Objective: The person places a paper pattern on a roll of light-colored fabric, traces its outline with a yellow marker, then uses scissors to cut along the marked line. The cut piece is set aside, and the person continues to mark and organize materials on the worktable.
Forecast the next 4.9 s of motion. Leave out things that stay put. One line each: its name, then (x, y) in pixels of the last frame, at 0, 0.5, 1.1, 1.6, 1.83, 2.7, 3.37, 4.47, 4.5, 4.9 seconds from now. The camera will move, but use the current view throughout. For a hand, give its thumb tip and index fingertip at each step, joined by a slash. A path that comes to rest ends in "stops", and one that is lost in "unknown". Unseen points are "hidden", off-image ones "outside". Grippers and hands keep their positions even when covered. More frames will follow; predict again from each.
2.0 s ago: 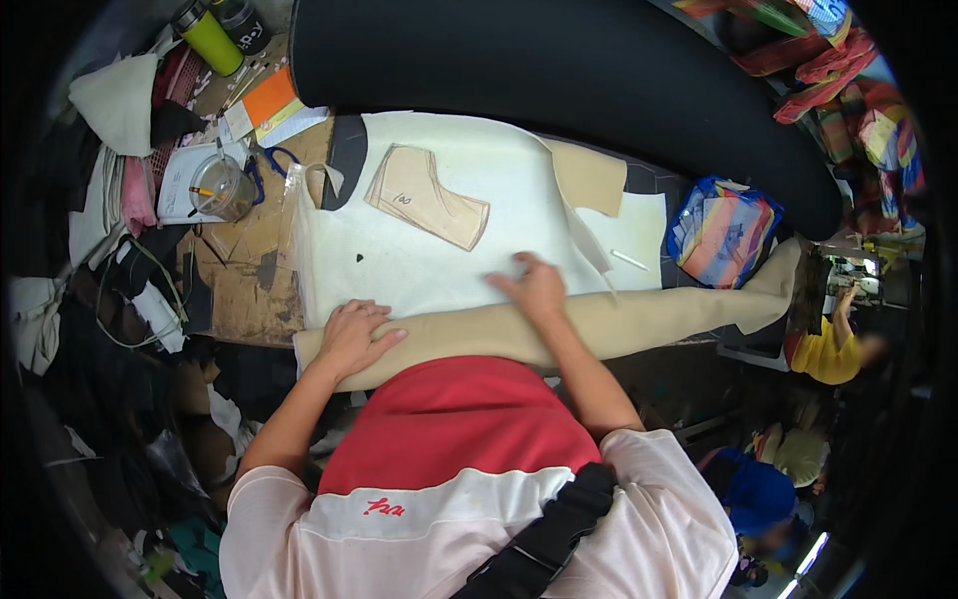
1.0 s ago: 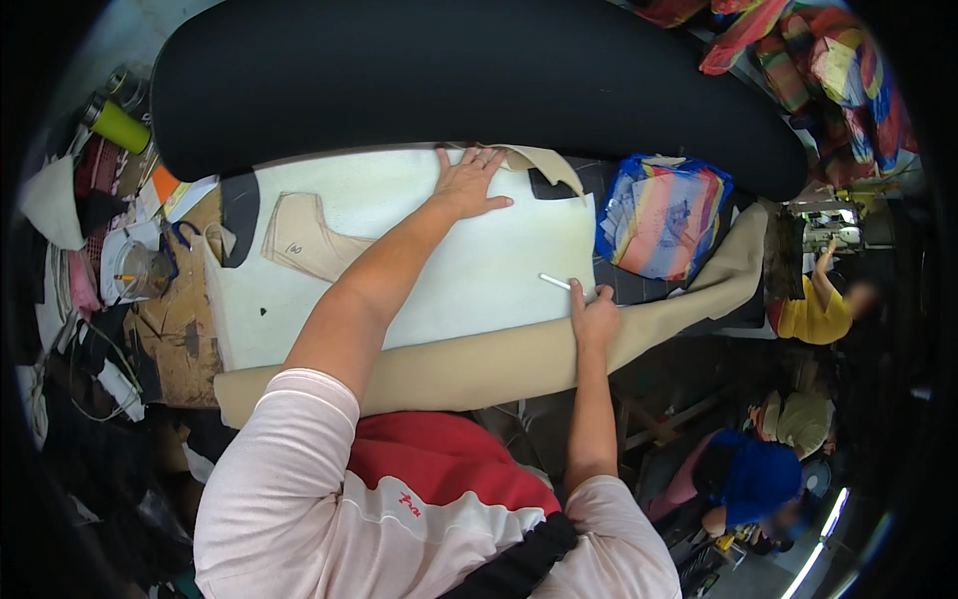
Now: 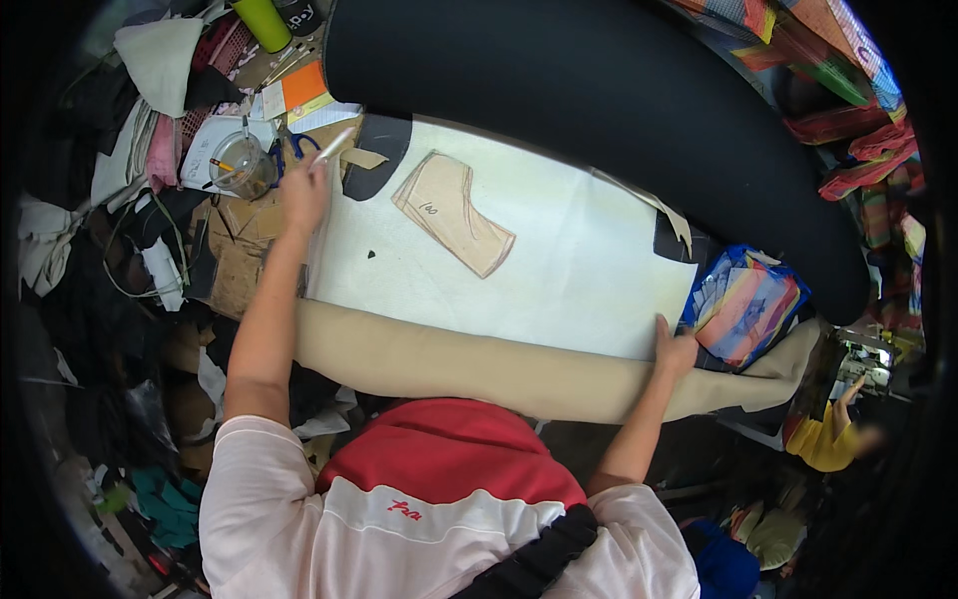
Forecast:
roll of beige and white fabric: (494, 307) (503, 322) (472, 310) stops
white pen: (332, 147) (284, 149) stops
large L-shaped cardboard pattern: (449, 214) (449, 214) (454, 219) (447, 195) (448, 188) (446, 184) (441, 185) (449, 192) stops
yellow marker: hidden hidden (506, 245) (459, 231) (457, 224) (422, 227) (437, 134) (505, 151) (502, 153) (503, 178)
left hand: (328, 162)/(319, 159) (400, 355)/(399, 328) (418, 279)/(414, 251) (426, 234)/(417, 203) (434, 240)/(425, 210) (458, 269)/(451, 244) (450, 238)/(451, 202) (442, 230)/(457, 172) stops
right hand: (658, 317)/(687, 330) (663, 359)/(675, 367) (475, 246)/(490, 249) (448, 228)/(456, 238) (451, 226)/(462, 233) (424, 229)/(421, 223) (438, 135)/(442, 134) (506, 158)/(507, 160) (505, 161)/(505, 162) (461, 211)/(467, 214)

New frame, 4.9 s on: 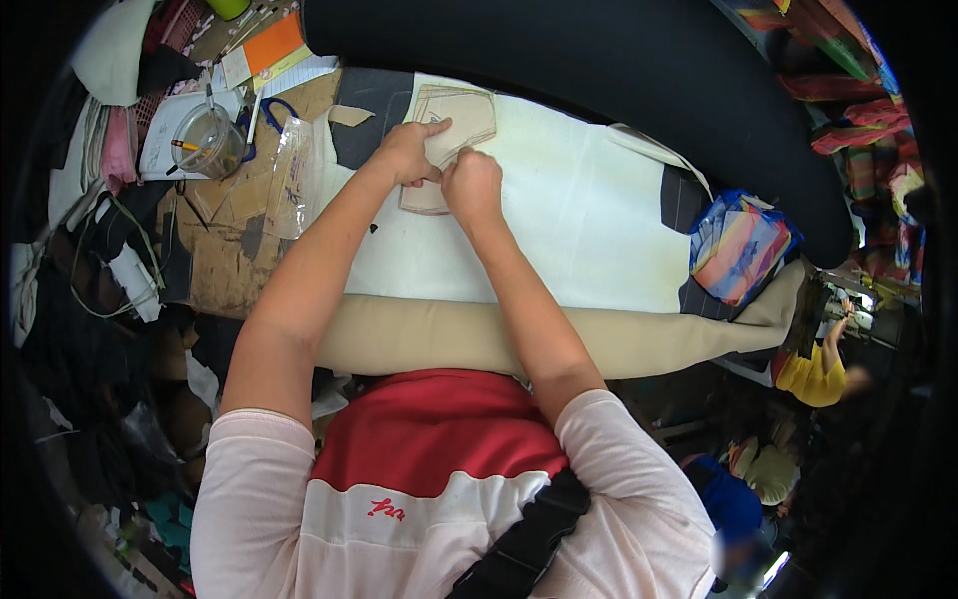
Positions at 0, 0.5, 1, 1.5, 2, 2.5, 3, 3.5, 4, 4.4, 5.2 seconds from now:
large L-shaped cardboard pattern: (445, 142) (446, 143) (443, 144) (452, 188) (488, 252) (523, 222) (519, 168) (518, 164) (528, 153) (511, 179) (524, 166)
yellow marker: (498, 126) (503, 162) (509, 200) (569, 204) (566, 173) (576, 168) (561, 117) (482, 218) (480, 165) (510, 103) (553, 172)
left hand: (437, 184)/(450, 124) (433, 181)/(449, 123) (434, 171)/(418, 119) (496, 207)/(500, 211) (558, 264)/(544, 268) (559, 393)/(566, 371) (543, 258)/(528, 207) (540, 260)/(529, 229) (540, 265)/(526, 222) (540, 258)/(526, 212) (506, 202)/(525, 176)
right hand: (455, 163)/(461, 167) (399, 212)/(401, 209) (503, 203)/(506, 197) (546, 196)/(565, 193) (549, 179)/(563, 164) (548, 184)/(567, 160) (536, 131)/(556, 107) (487, 219)/(482, 212) (479, 172)/(481, 167) (505, 105)/(506, 104) (553, 172)/(552, 174)

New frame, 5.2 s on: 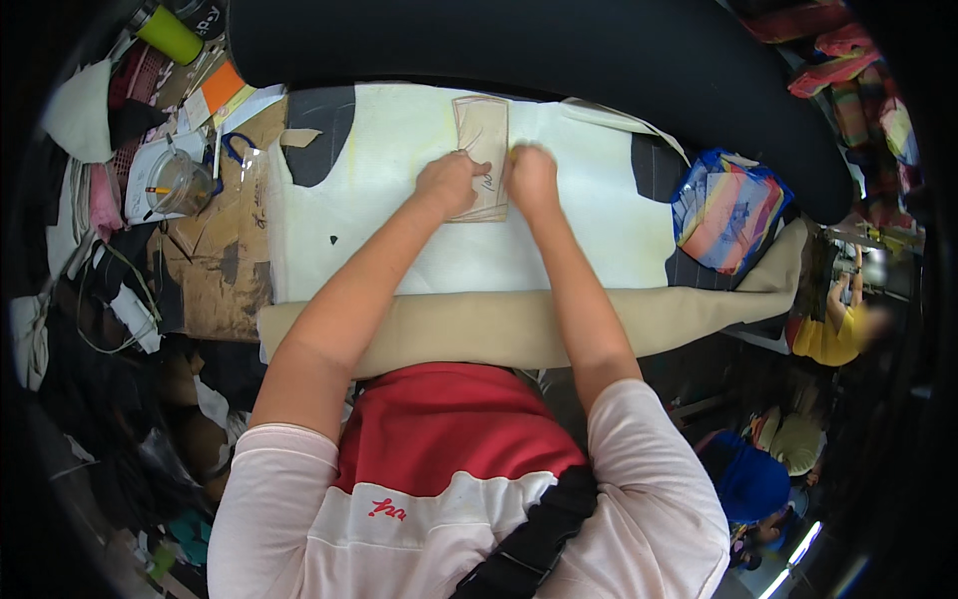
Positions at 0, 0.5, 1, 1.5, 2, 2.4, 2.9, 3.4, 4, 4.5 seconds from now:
large L-shaped cardboard pattern: (482, 157) (479, 156) (534, 177) (537, 181) (538, 180) (528, 179) (535, 177) (534, 179) (531, 174) (617, 176)
yellow marker: (512, 159) (510, 227) (581, 202) (583, 208) (595, 173) (515, 109) (557, 144) (572, 180) (590, 226) (606, 186)
left hand: (468, 196)/(485, 167) (462, 192)/(477, 156) (530, 151)/(518, 136) (526, 206)/(520, 157) (522, 202)/(515, 152) (523, 198)/(516, 150) (523, 200)/(519, 155) (520, 196)/(518, 152) (517, 168)/(516, 118) (568, 211)/(570, 209)
right hand: (512, 158)/(512, 161) (499, 223)/(505, 222) (562, 206)/(575, 189) (568, 211)/(581, 198) (591, 174)/(593, 170) (519, 108)/(523, 104) (555, 149)/(559, 146) (566, 244)/(565, 244) (589, 232)/(586, 224) (623, 192)/(625, 177)

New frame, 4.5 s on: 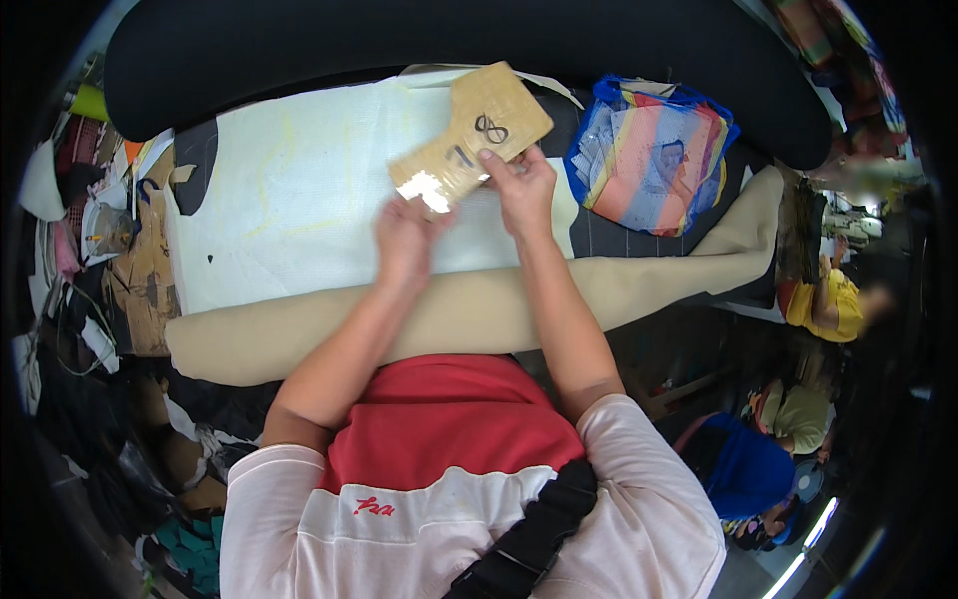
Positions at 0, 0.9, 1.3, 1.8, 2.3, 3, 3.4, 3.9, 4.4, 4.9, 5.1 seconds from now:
large L-shaped cardboard pattern: (476, 138) (467, 137) (466, 137) (463, 132) (466, 113) (435, 119) (465, 135) (468, 140) (466, 140) (469, 130) (463, 122)
yellow marker: (481, 154) (508, 80) (503, 79) (465, 170) (430, 130) (444, 80) (468, 126) (501, 199) (517, 208) (523, 179) (538, 130)
right hand: (485, 155)/(494, 137) (483, 96)/(500, 75) (475, 115)/(498, 73) (465, 179)/(463, 172) (430, 135)/(431, 132) (434, 76)/(444, 81) (495, 79)/(504, 87) (505, 207)/(509, 206) (509, 210)/(514, 209) (517, 185)/(522, 180) (519, 124)/(528, 129)

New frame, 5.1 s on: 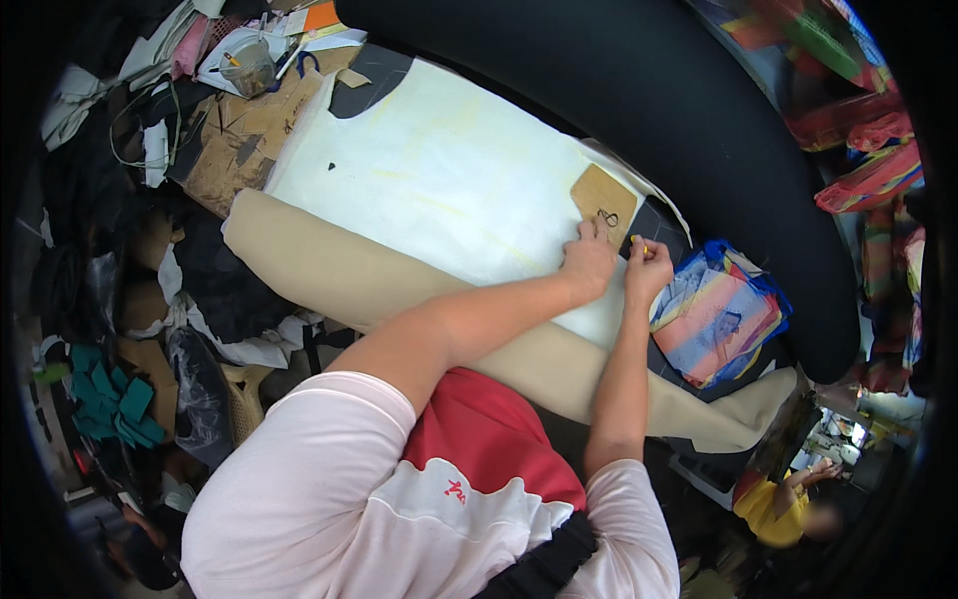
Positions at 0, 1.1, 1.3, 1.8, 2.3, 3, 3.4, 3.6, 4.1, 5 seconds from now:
large L-shaped cardboard pattern: (605, 211) (414, 110) (517, 163) (720, 249) (768, 357) (761, 377) (761, 377) (761, 377) hidden hidden
yellow marker: (647, 250) (516, 210) (605, 273) (688, 351) (749, 420) (744, 441) hidden hidden hidden hidden
multicolored mesh bag: (718, 314) (718, 314) (718, 314) (717, 320) (757, 357) (752, 361) (770, 369) (776, 372) (756, 360) (736, 365)
bundle of patterns tied with green strip: hidden hidden hidden (777, 321) (777, 321) (777, 321) (777, 321) (777, 321) (728, 356) hidden
left hand: (589, 273)/(603, 237) (375, 151)/(389, 127) (468, 201)/(491, 175) (669, 256)/(668, 242) (729, 331)/(737, 333) (728, 296)/(750, 240) (769, 305)/(784, 282) (762, 310)/(769, 325) (730, 313)/(765, 308) (687, 380)/(673, 373)
right hand: (636, 237)/(639, 244) (528, 203)/(526, 207) (612, 251)/(616, 261) (750, 312)/(755, 300) (731, 420)/(736, 409) (726, 450)/(728, 442) (735, 451)/(735, 445) (732, 448)/(731, 443) (730, 373)/(747, 360) (749, 346)/(758, 343)

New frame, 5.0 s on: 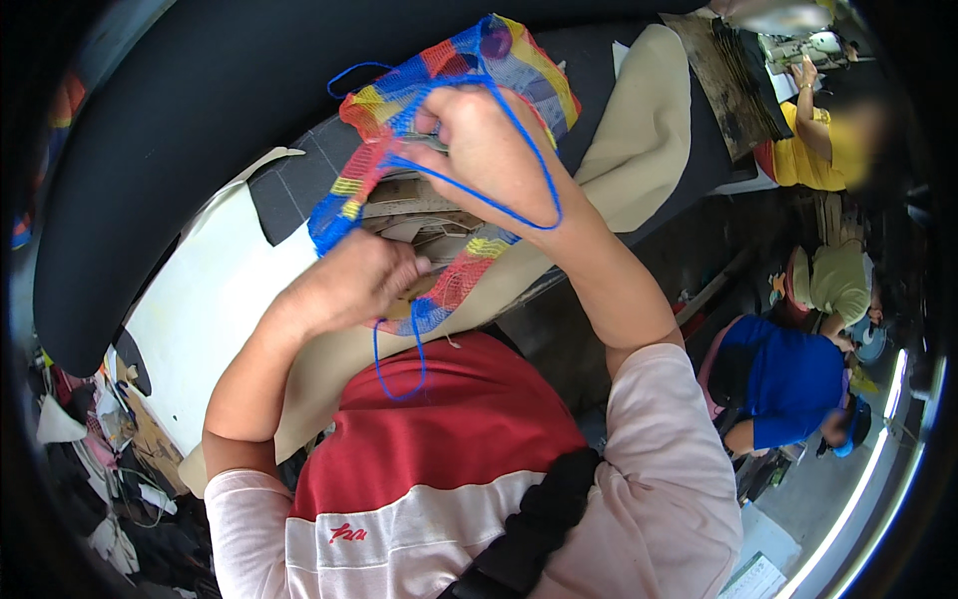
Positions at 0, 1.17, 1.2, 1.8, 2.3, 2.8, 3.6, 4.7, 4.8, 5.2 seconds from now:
yellow marker: hidden hidden hidden (459, 92) (501, 84) hidden hidden hidden hidden hidden
multicolored mesh bag: (442, 187) (429, 186) (429, 186) (431, 162) (437, 138) (440, 118) (431, 183) (445, 172) (439, 170) (432, 177)
small cardboard pattern marked #567: hidden (391, 204) (391, 200) (414, 182) (278, 221) (360, 280) (355, 331) (358, 286) (358, 283) (353, 200)
left hand: (419, 274)/(401, 285) (392, 217)/(386, 178) (391, 216)/(386, 178) (357, 137)/(379, 144) (260, 130)/(379, 144) (397, 178)/(411, 140) (399, 259)/(389, 242) (407, 234)/(413, 214) (404, 228)/(409, 205) (404, 131)/(414, 155)
right hand: (411, 158)/(433, 125) (388, 164)/(419, 149) (391, 158)/(423, 144) (408, 108)/(432, 111) (444, 87)/(476, 91) (446, 143)/(466, 141) (435, 135)/(451, 139) (445, 112)/(456, 99) (438, 120)/(455, 107) (459, 198)/(432, 114)

